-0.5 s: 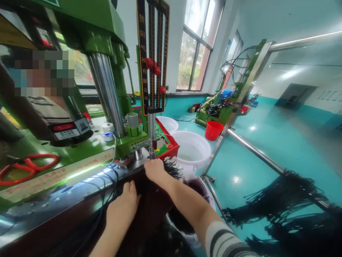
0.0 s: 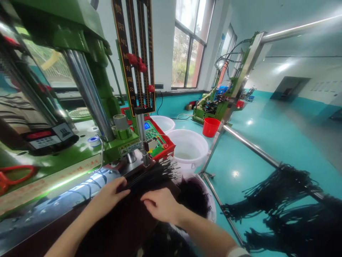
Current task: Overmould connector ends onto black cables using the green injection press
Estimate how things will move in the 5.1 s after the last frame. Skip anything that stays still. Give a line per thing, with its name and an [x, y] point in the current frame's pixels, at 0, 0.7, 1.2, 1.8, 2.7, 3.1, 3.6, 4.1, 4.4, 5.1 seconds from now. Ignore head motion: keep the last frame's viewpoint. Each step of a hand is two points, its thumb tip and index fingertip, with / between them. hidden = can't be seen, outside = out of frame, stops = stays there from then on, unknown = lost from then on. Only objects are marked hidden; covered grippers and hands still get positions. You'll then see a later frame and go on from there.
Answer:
bunch of black cables with bare metal plugs: [140, 181] [146, 189] [136, 228] [147, 217] [131, 204] [136, 206] [143, 204] [139, 205] [137, 206] [132, 220]
metal plug-holder bar: hidden hidden hidden hidden [107, 188] [134, 181] [141, 180] [140, 180] [141, 180] [139, 183]
left hand: [129, 189]/[126, 189] [133, 206]/[135, 202] [145, 251]/[144, 250] [153, 200]/[155, 208] [133, 190]/[137, 194] [142, 194]/[143, 199] [150, 196]/[151, 197] [144, 196]/[145, 201] [142, 192]/[143, 198] [134, 194]/[135, 200]
right hand: [147, 201]/[139, 200] [156, 161]/[149, 160] [120, 247]/[105, 254] [134, 192]/[124, 190] [136, 177]/[132, 177] [150, 192]/[147, 194] [152, 184]/[145, 187] [150, 186]/[144, 186] [152, 185]/[147, 182] [150, 188]/[145, 186]

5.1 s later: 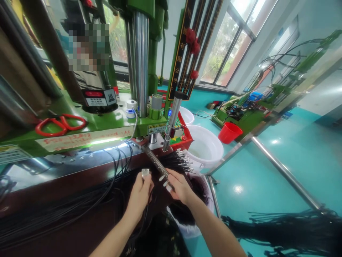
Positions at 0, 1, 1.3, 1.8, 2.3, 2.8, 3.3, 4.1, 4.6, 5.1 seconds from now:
bunch of black cables with bare metal plugs: [146, 196] [143, 205] [147, 205] [147, 205] [145, 205] [144, 205] [149, 203] [148, 201] [149, 204] [157, 200]
metal plug-holder bar: [158, 166] [153, 168] [152, 170] [150, 174] [147, 175] [146, 176] [150, 176] [149, 176] [148, 179] [164, 173]
left hand: [153, 174]/[151, 179] [142, 176]/[145, 179] [152, 177]/[148, 187] [148, 177]/[146, 186] [143, 178]/[141, 184] [141, 177]/[139, 185] [141, 179]/[144, 190] [139, 179]/[138, 191] [139, 179]/[137, 191] [155, 193]/[154, 193]
right hand: [167, 174]/[162, 170] [166, 178]/[159, 173] [165, 180]/[159, 175] [163, 183]/[157, 176] [163, 183]/[156, 178] [163, 184]/[156, 178] [167, 183]/[158, 179] [169, 182]/[160, 179] [169, 185]/[159, 181] [183, 186]/[173, 177]

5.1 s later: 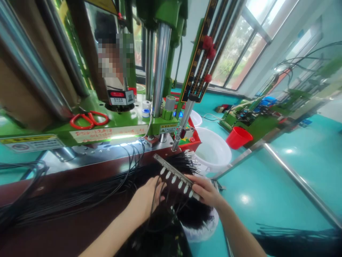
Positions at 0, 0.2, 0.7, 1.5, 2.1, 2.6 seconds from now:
bunch of black cables with bare metal plugs: [167, 197] [168, 198] [166, 187] [147, 175] stops
metal plug-holder bar: [174, 171] [175, 172] [172, 163] [143, 160] stops
left hand: [164, 191]/[163, 190] [168, 181]/[168, 179] [153, 172]/[156, 170] [113, 165]/[115, 168] [122, 158]/[123, 163] [122, 158]/[122, 162]
right hand: [192, 186]/[182, 177] [193, 186]/[184, 178] [186, 173]/[179, 169] [158, 157]/[154, 156] [157, 147]/[155, 151] [158, 148]/[156, 151]

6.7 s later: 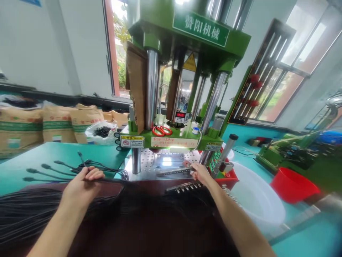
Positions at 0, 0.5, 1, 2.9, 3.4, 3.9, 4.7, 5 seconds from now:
bunch of black cables with bare metal plugs: [188, 201] [188, 201] [188, 201] [177, 179] [177, 179] [175, 179] stops
metal plug-holder bar: [183, 186] [183, 186] [183, 186] [177, 166] [177, 166] [173, 164] stops
bunch of black cables with overmoulded plugs: hidden [108, 171] [116, 172] stops
metal plug-holder bar: [174, 172] [178, 178] [177, 178] hidden hidden hidden hidden hidden
right hand: [192, 166]/[190, 167] [196, 178]/[193, 175] [204, 185]/[197, 184] unknown

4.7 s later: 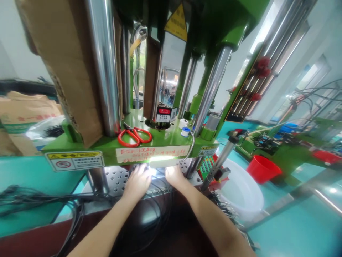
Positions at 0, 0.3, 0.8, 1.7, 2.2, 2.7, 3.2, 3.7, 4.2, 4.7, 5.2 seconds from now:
left hand: [150, 175]/[151, 172] [150, 175]/[152, 171] [149, 174]/[152, 169] [148, 173]/[152, 169] [148, 173]/[152, 169] [148, 173]/[152, 170] [148, 173]/[152, 169] [148, 172]/[152, 169] [148, 172]/[152, 169] [145, 170]/[150, 167] [143, 173]/[150, 165]
right hand: [167, 169]/[166, 170] [167, 169]/[166, 168] [160, 168]/[159, 170] [169, 165]/[168, 163] [171, 167]/[170, 165] [167, 167]/[166, 167] [153, 167]/[152, 164] [156, 166]/[155, 162] [158, 168]/[156, 163] [152, 168]/[151, 165] unknown

